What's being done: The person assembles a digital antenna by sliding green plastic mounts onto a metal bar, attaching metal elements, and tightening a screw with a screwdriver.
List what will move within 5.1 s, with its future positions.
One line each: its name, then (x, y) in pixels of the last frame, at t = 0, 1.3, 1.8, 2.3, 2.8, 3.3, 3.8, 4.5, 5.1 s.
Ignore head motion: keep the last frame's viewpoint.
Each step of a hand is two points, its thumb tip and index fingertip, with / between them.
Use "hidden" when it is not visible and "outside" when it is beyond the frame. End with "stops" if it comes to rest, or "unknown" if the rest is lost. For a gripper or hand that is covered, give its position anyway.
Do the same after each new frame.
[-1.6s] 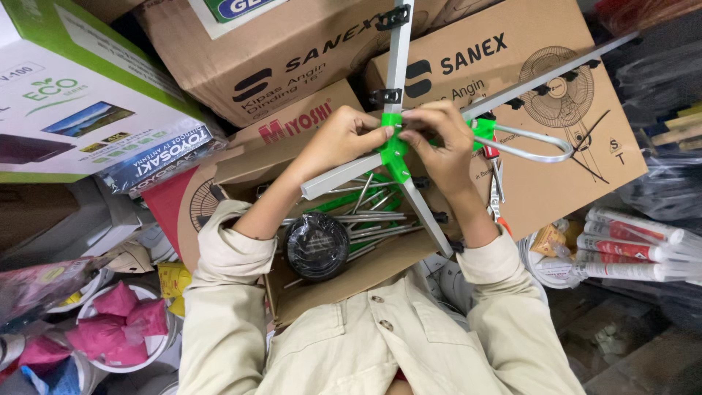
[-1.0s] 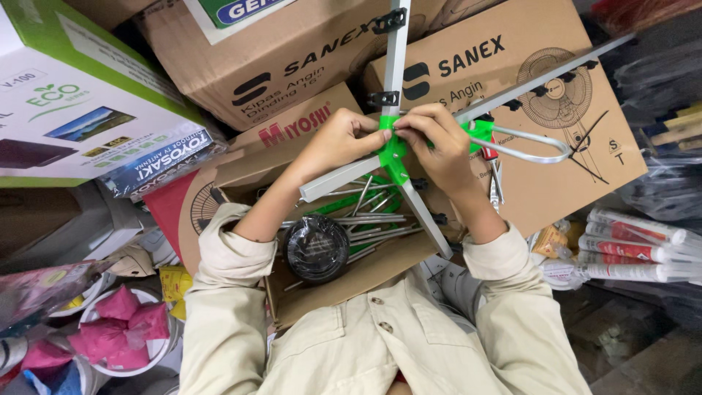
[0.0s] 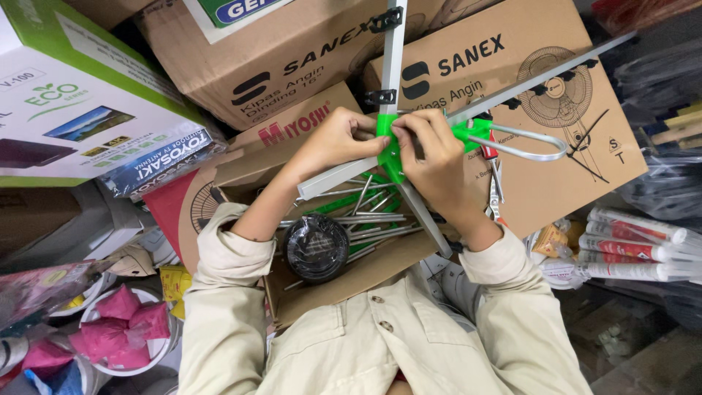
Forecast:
left hand: (384, 144)/(392, 136) (389, 139)/(396, 132) (389, 141)/(394, 135) (388, 143)/(394, 138) (387, 126)/(391, 136) stops
right hand: (398, 128)/(401, 122) (397, 127)/(399, 120) (400, 129)/(405, 120) (397, 128)/(400, 114) (397, 126)/(403, 120) (416, 155)/(420, 144) (406, 174)/(409, 167) (397, 154)/(401, 145) (392, 175)/(403, 148)

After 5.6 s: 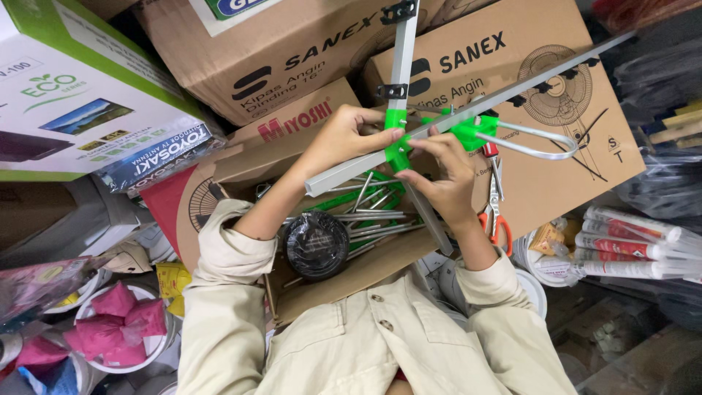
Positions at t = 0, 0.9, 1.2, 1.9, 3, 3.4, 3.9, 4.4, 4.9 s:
right hand: (397, 173)/(412, 145) (414, 154)/(410, 147) (403, 151)/(404, 145) (402, 148)/(404, 144) (404, 161)/(410, 152) (403, 165)/(409, 157) (404, 164)/(410, 156) (404, 163)/(410, 146) (402, 165)/(408, 159)

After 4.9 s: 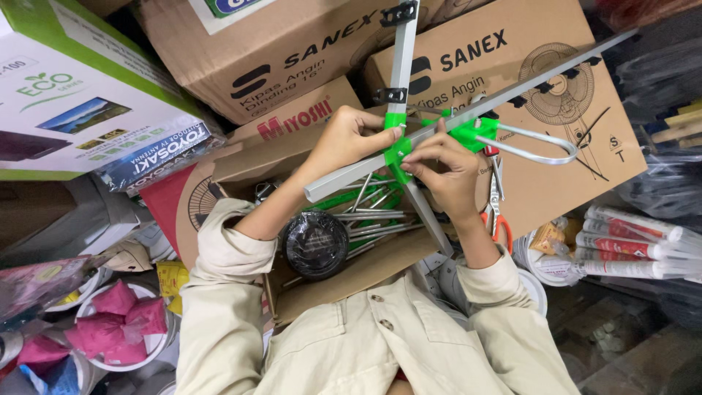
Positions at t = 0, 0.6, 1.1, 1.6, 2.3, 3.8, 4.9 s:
left hand: (398, 132)/(400, 134) (399, 134)/(400, 139) (398, 133)/(401, 133) (398, 132)/(401, 133) (399, 132)/(400, 134) (390, 115)/(404, 123) (393, 119)/(397, 119)
right hand: (403, 165)/(408, 159) (407, 160)/(412, 144) (403, 156)/(411, 148) (403, 156)/(408, 146) (405, 154)/(410, 148) (401, 151)/(405, 141) (411, 150)/(417, 135)

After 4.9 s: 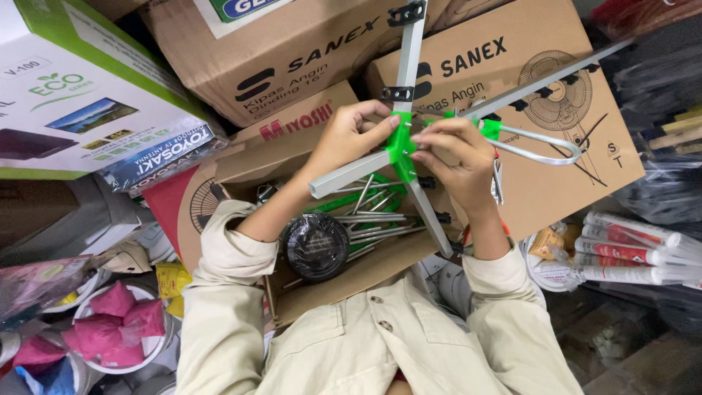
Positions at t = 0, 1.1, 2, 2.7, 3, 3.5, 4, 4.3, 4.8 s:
right hand: (413, 152)/(419, 137) (408, 155)/(411, 146) (411, 152)/(414, 146) (410, 154)/(412, 149) (413, 155)/(407, 147) (412, 175)/(416, 168) stops

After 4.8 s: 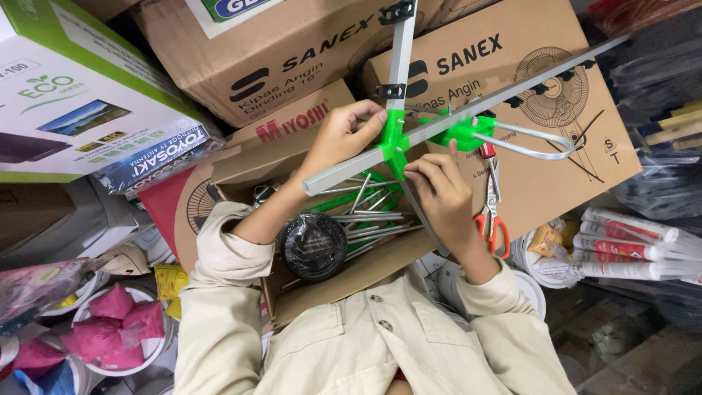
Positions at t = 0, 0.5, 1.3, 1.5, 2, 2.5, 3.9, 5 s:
metal antenna frame with green mounts: (460, 115) (461, 115) (460, 110) (453, 117) (469, 124) (476, 152) (441, 133) (399, 135)
left hand: (385, 117)/(390, 121) (386, 116)/(392, 122) (369, 147)/(376, 113) (370, 151)/(376, 120) (378, 148)/(397, 116) (390, 211)/(426, 172) (329, 179)/(356, 136) (343, 178)/(331, 125)
right hand: (409, 172)/(411, 165) (412, 174)/(415, 167) (406, 226)/(416, 172) (411, 216)/(415, 167) (458, 202)/(434, 154) (439, 187)/(418, 162) (522, 125)/(515, 102) (468, 119)/(475, 106)

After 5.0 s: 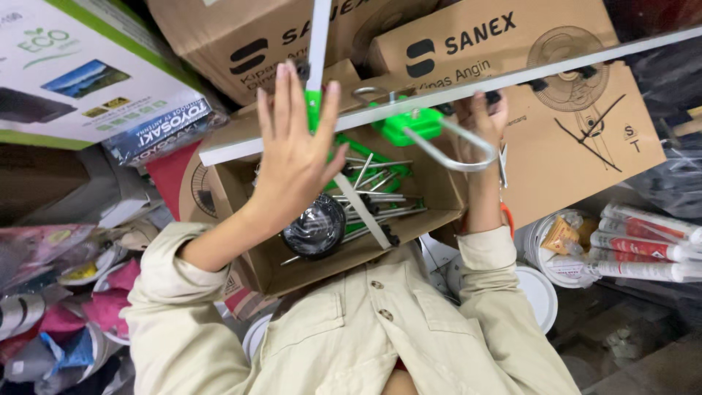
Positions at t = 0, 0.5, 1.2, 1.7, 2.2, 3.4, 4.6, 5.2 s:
metal antenna frame with green mounts: (404, 106) (407, 109) (397, 108) (378, 134) (373, 136) (397, 117) (394, 152) (400, 126)
left hand: (342, 147)/(329, 87) (346, 140)/(389, 103) (334, 135)/(381, 97) (317, 167)/(364, 123) (324, 176)/(363, 120) (361, 115)/(357, 125) (333, 107)/(359, 125) (339, 104)/(345, 105)
right hand: (480, 93)/(488, 80) (482, 100)/(491, 81) (519, 85)/(498, 62) (547, 122)/(518, 104) (518, 132)/(506, 117) (583, 133)/(570, 136) (547, 111)/(527, 122) (527, 101)/(515, 114)

